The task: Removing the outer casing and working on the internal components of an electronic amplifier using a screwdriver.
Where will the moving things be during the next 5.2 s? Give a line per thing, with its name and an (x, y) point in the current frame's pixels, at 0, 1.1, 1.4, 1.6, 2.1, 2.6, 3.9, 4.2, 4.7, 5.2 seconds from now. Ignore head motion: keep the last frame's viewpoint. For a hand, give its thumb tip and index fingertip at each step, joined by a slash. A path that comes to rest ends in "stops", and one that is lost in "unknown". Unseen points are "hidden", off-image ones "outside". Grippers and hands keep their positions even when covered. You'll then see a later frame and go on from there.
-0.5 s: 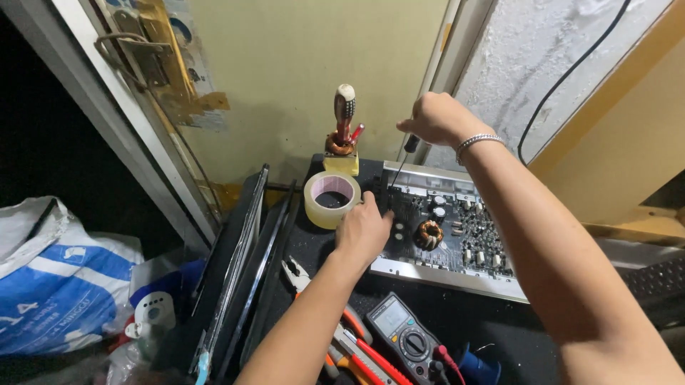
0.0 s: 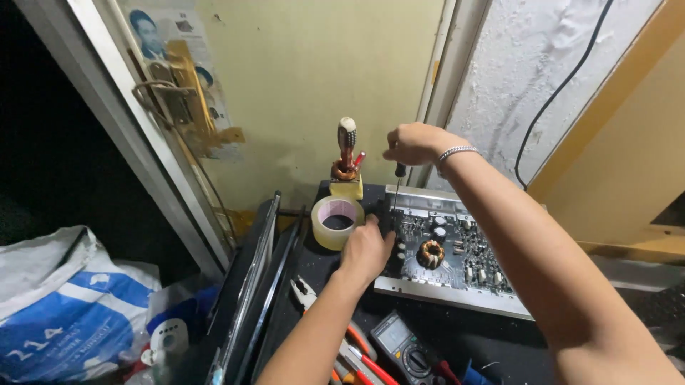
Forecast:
yellow and black screwdriver: (400, 169) (404, 160) (410, 159) (411, 157) (408, 159) (425, 163) (386, 177) (360, 191) (488, 227) (461, 233)
left hand: (389, 232)/(375, 225) (389, 230)/(372, 222) (388, 228)/(371, 218) (389, 229)/(373, 222) (388, 229)/(373, 221) (389, 230)/(373, 222) (392, 228)/(374, 220) (390, 227)/(375, 230) (392, 227)/(375, 219) (378, 185)/(375, 193)
right hand: (386, 155)/(395, 155) (396, 173)/(398, 173) (386, 174)/(391, 175) (383, 172)/(388, 175) (388, 176)/(392, 176) (402, 175)/(404, 183) (376, 192)/(379, 190) (342, 204)/(344, 202) (494, 185)/(465, 201) (443, 209)/(432, 226)

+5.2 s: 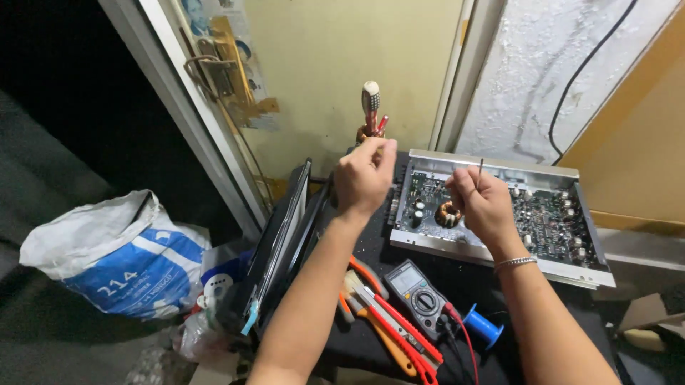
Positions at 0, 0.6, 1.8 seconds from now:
yellow and black screwdriver: (476, 192) (492, 185) (479, 188)
orange-handled pliers: (362, 273) (352, 245) (354, 252)
red utility knife and orange-handled brush: (394, 323) (394, 323) (340, 299)
left hand: (393, 143)/(391, 151) (376, 270)/(348, 232) (353, 360)/(356, 335)
right hand: (459, 169)/(448, 186) (478, 160)/(475, 175) (462, 171)/(475, 198)

